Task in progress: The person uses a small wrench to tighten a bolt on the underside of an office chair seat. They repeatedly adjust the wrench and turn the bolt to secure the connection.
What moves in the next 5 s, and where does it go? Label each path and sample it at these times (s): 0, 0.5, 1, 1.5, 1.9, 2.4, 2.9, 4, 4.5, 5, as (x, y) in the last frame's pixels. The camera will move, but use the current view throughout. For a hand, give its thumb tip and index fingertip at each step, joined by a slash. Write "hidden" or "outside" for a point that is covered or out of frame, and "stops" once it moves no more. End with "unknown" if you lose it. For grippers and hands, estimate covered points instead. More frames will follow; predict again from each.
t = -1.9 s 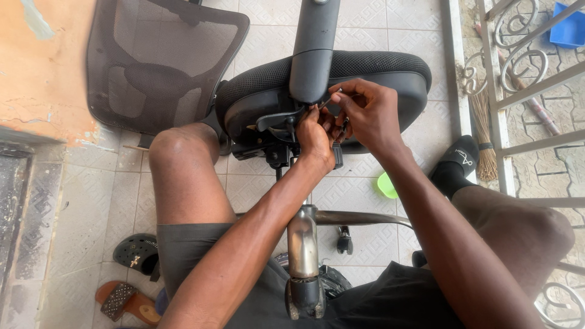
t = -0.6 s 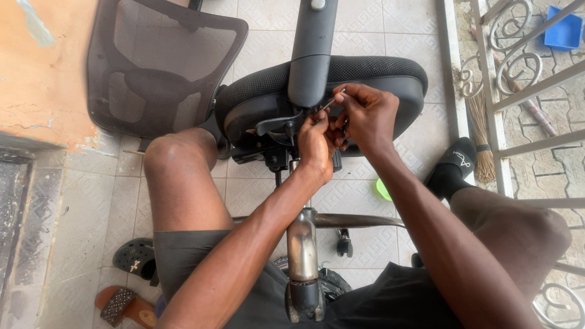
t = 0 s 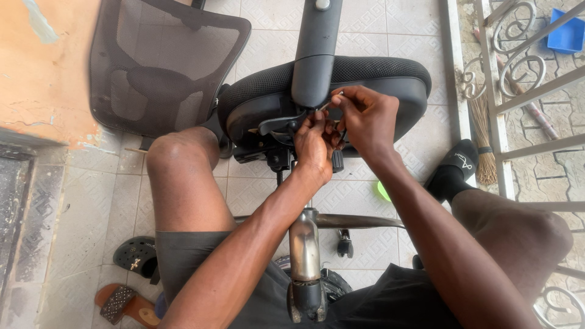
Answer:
left hand: (320, 110)/(328, 117) (321, 114)/(326, 118) (319, 114)/(325, 117) (322, 114)/(327, 118) (322, 115)/(326, 120) (321, 121)/(327, 117) (316, 114)/(323, 118) (323, 105)/(334, 112) (326, 107)/(331, 113) (320, 109)/(334, 109)
right hand: (337, 97)/(335, 92) (336, 99)/(334, 93) (336, 99)/(333, 94) (335, 98)/(333, 92) (330, 101)/(330, 101) (327, 108)/(329, 102) (326, 106)/(327, 103) (335, 100)/(336, 105) (337, 109)/(341, 106) (348, 103)/(343, 99)

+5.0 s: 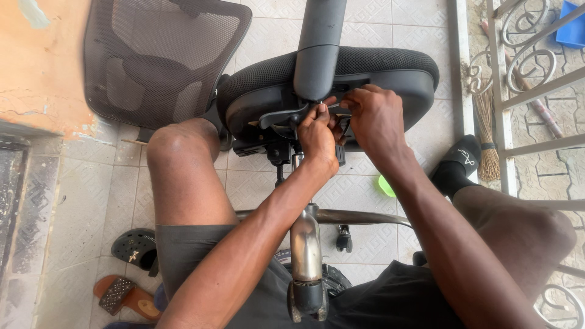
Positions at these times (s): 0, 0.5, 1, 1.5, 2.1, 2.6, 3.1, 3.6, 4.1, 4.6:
small metal hex wrench: (335, 105) (330, 107) (328, 104) (324, 110) (323, 110) (339, 102) (333, 97) (334, 95) (332, 98) (340, 98)
left hand: (322, 103)/(337, 103) (322, 104)/(337, 105) (328, 108)/(336, 107) (326, 116)/(323, 105) (323, 110)/(330, 116) (321, 98)/(335, 115) (316, 107)/(330, 119) (318, 104)/(329, 116) (317, 104)/(328, 117) (319, 103)/(335, 114)
right hand: (352, 98)/(346, 94) (347, 115)/(343, 102) (327, 120)/(334, 120) (310, 126)/(310, 130) (326, 130)/(327, 134) (345, 105)/(340, 97) (338, 94)/(340, 86) (339, 91)/(340, 82) (338, 98)/(341, 89) (348, 88)/(345, 93)

